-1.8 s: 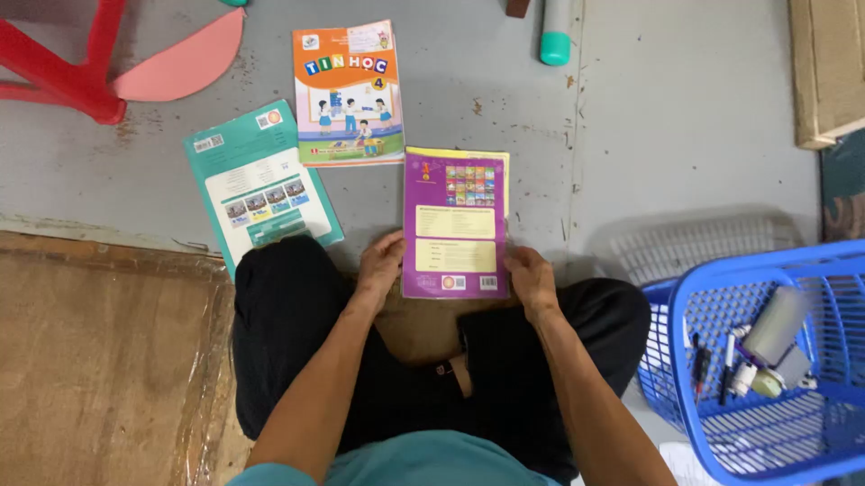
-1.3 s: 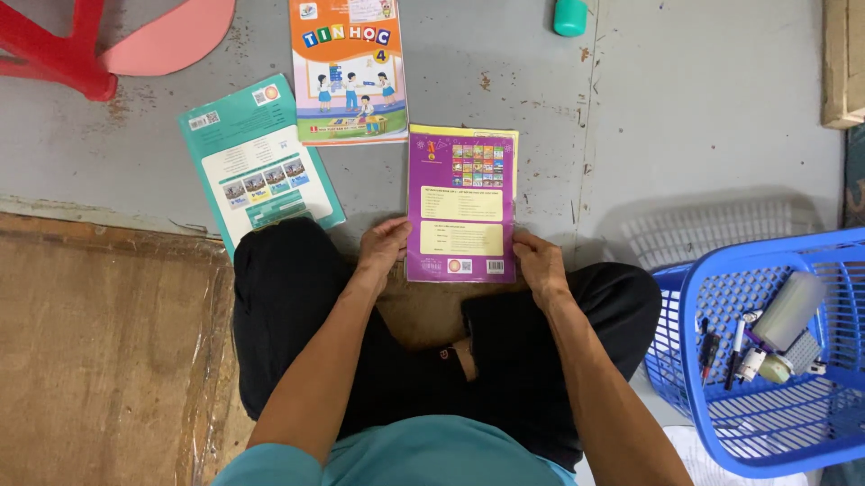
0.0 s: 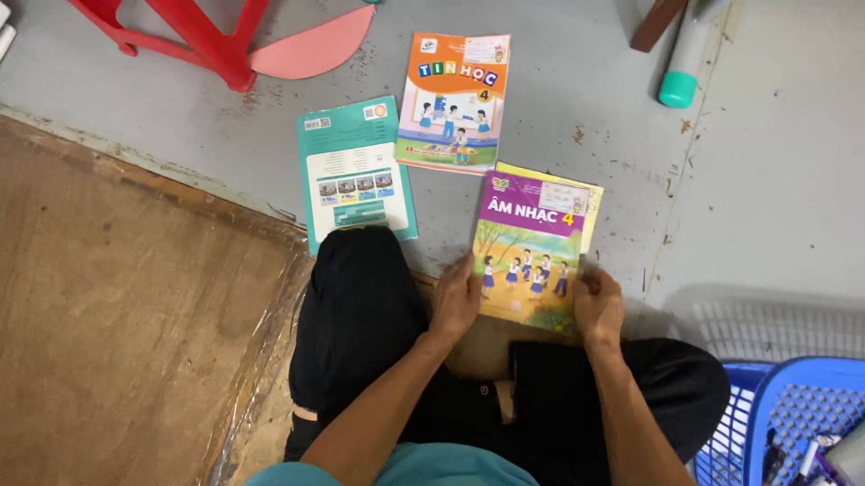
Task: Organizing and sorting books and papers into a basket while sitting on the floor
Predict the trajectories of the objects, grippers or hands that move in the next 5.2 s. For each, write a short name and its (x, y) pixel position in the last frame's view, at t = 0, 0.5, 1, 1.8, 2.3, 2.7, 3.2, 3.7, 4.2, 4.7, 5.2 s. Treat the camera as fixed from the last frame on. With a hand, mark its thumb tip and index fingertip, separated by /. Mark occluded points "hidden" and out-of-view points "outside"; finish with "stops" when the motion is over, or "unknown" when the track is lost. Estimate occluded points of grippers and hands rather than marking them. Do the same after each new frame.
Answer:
purple Âm Nhạc 4 music book: (528, 251) (569, 250) (528, 219) hidden hidden hidden hidden hidden hidden hidden hidden
yellow-covered workbook with pink pages: (574, 193) (601, 181) (569, 242) (528, 231) stops
left hand: (480, 275)/(476, 252) (523, 290)/(519, 261) (549, 243)/(528, 231) (468, 224)/(473, 224) (466, 224)/(468, 228) (463, 223)/(467, 226) (461, 226)/(467, 228) (464, 225)/(468, 228) (448, 216)/(453, 219) stops
right hand: (577, 281)/(582, 274) (598, 288)/(621, 262) (527, 298)/(532, 261) (526, 306)/(527, 285) stops

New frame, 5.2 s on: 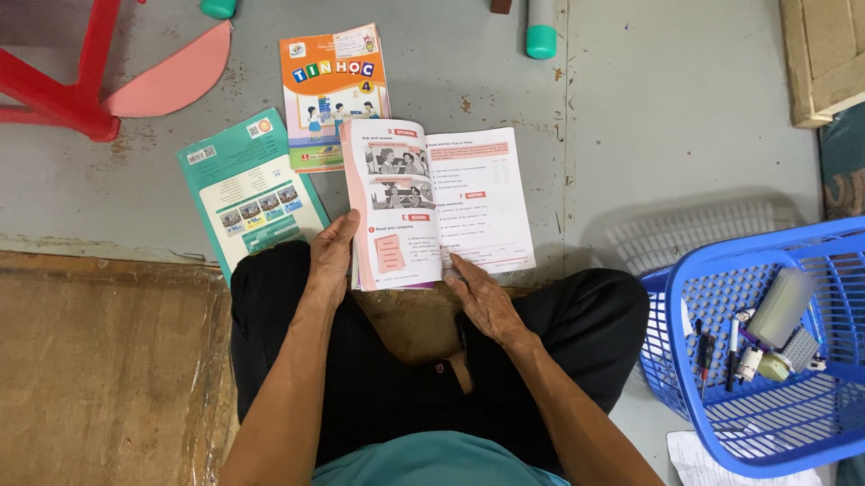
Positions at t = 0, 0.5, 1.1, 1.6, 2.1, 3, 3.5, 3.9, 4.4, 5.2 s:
purple Âm Nhạc 4 music book: hidden hidden hidden hidden hidden hidden hidden (416, 191) (466, 214) (535, 211)
yellow-covered workbook with pink pages: (437, 204) (435, 204) (436, 202) (437, 203) (438, 205) (435, 201) (444, 201) (468, 203) (512, 160) (551, 190)
left hand: (356, 211)/(365, 213) (355, 212)/(366, 214) (357, 211)/(367, 213) (358, 213)/(367, 216) (359, 214)/(368, 217) (359, 211)/(368, 211) (376, 205)/(384, 208) (430, 199)/(430, 197) (420, 217)/(405, 213) (482, 227)/(477, 207)
right hand: (451, 278)/(451, 254) (452, 278)/(453, 254) (508, 242)/(522, 227) (511, 254)/(515, 235) (513, 256)/(517, 236) (515, 251)/(518, 233) (514, 249)/(521, 234) (517, 242)/(526, 232) (535, 220)/(541, 217) (564, 223)/(556, 211)

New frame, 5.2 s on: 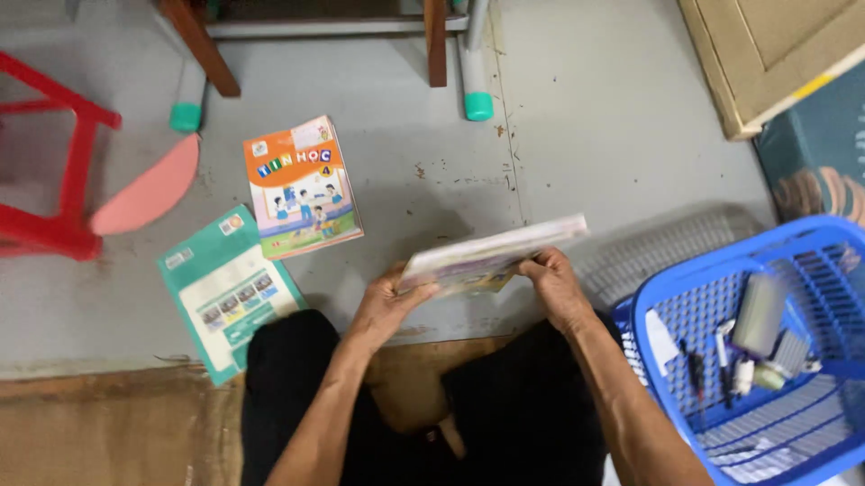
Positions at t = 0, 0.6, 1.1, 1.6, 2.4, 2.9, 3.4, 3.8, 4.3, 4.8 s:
purple Âm Nhạc 4 music book: (487, 265) (464, 284) (433, 287) (385, 280) outside outside outside hidden hidden hidden
yellow-covered workbook with pink pages: (497, 243) (468, 262) (430, 222) (396, 149) outside outside outside hidden hidden hidden
orange Tin Học 4 book stack: (301, 186) (301, 186) (301, 186) (301, 186) (301, 186) (301, 186) (301, 186) (303, 184) (341, 216) (435, 247)
left hand: (437, 289)/(430, 271) (417, 307)/(408, 302) (408, 309)/(406, 323) (352, 323)/(360, 289) outside outside outside (283, 201)/(269, 199) (323, 230)/(317, 234) (376, 280)/(371, 270)
right hand: (518, 271)/(509, 260) (488, 289)/(494, 275) (480, 283)/(486, 285) unknown

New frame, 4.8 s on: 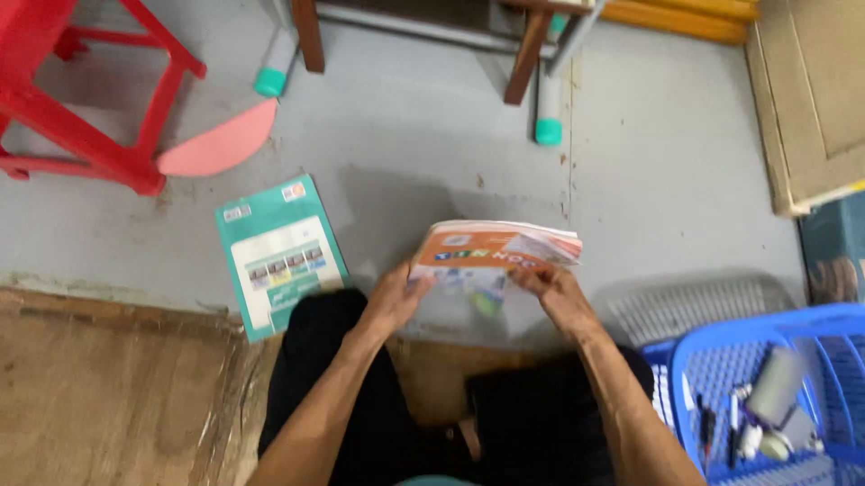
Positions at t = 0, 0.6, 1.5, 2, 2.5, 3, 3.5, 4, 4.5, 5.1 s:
orange Tin Học 4 book stack: (495, 259) (494, 291) (475, 282) (474, 191) outside outside outside outside stops
pale blue plastic ruler: outside outside outside outside outside outside outside outside outside (461, 183)
left hand: (434, 279)/(427, 268) (438, 298)/(431, 285) (436, 317)/(435, 313) (399, 271)/(390, 240) outside outside outside outside (472, 127)/(446, 86) (475, 197)/(486, 173)
right hand: (513, 275)/(510, 276) (516, 300)/(520, 298) (508, 322)/(504, 316) (526, 269)/(531, 224) outside outside outside outside outside (558, 218)/(561, 196)

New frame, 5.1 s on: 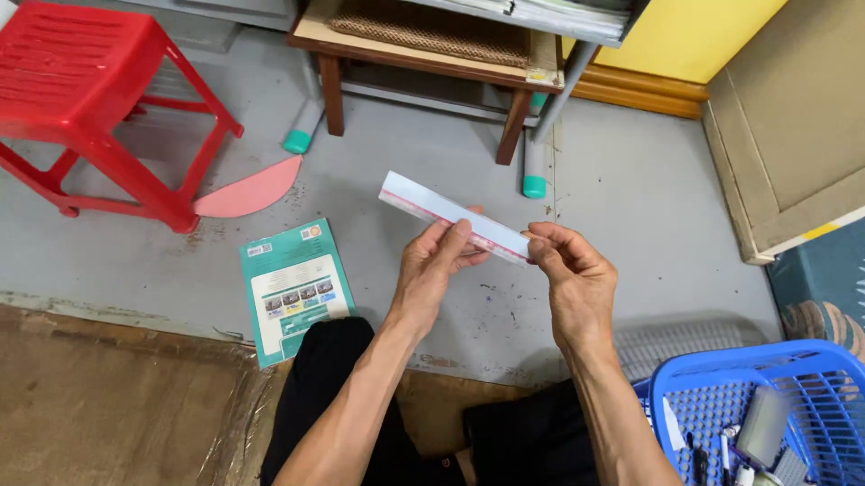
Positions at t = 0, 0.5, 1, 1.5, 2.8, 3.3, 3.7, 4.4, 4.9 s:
teal Tiếng Anh 4 English book: (296, 290) (296, 290) (296, 290) (296, 290) (304, 281) (430, 239) (533, 337) (532, 348) (505, 335)
pale blue plastic ruler: (457, 219) (436, 206) (493, 152) (608, 17) hidden hidden hidden hidden hidden
left hand: (466, 224)/(476, 209) (441, 206)/(453, 199) (480, 205)/(483, 183) (505, 188)/(504, 175) (287, 290)/(270, 294) (393, 239)/(397, 233) (456, 310)/(479, 279) (498, 318)/(484, 291) (473, 361)/(469, 330)
right hand: (532, 243)/(534, 227) (493, 269)/(487, 240) (513, 214)/(501, 213) (619, 23)/(610, 22) (346, 290)/(360, 291) (460, 257)/(454, 263) (576, 349)/(584, 318) (615, 374)/(586, 360) (536, 356)/(538, 352)

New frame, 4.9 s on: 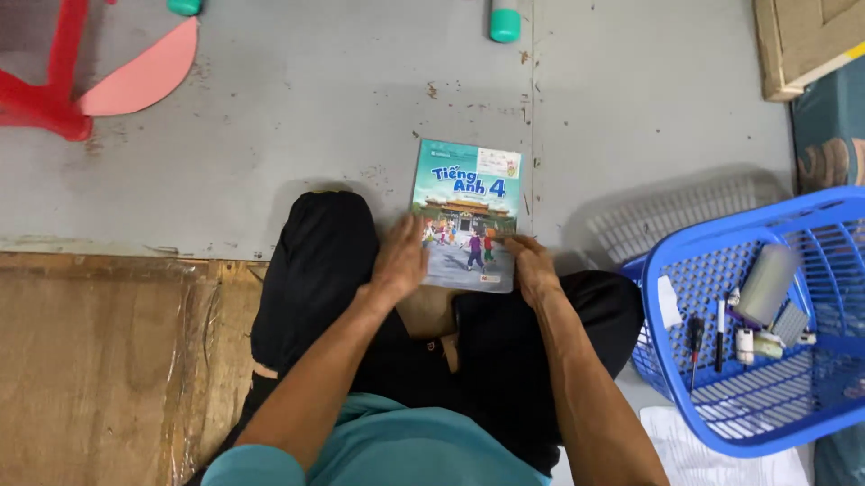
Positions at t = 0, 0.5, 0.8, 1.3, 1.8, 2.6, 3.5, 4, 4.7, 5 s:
teal Tiếng Anh 4 English book: (464, 216) (463, 210) (463, 210) (463, 210) (463, 210) (455, 204) (432, 192) stops
left hand: (429, 249)/(422, 215) (437, 275)/(424, 234) (438, 278)/(426, 236) (439, 282)/(429, 236) (438, 278)/(437, 242) (462, 220)/(453, 222) (348, 185)/(349, 195) stops
right hand: (496, 235)/(502, 231) (499, 248)/(516, 233) (497, 248)/(515, 232) (498, 249)/(516, 231) (497, 250)/(515, 231) (463, 266)/(472, 231) (522, 252)/(530, 230) (520, 253)/(522, 234) stops

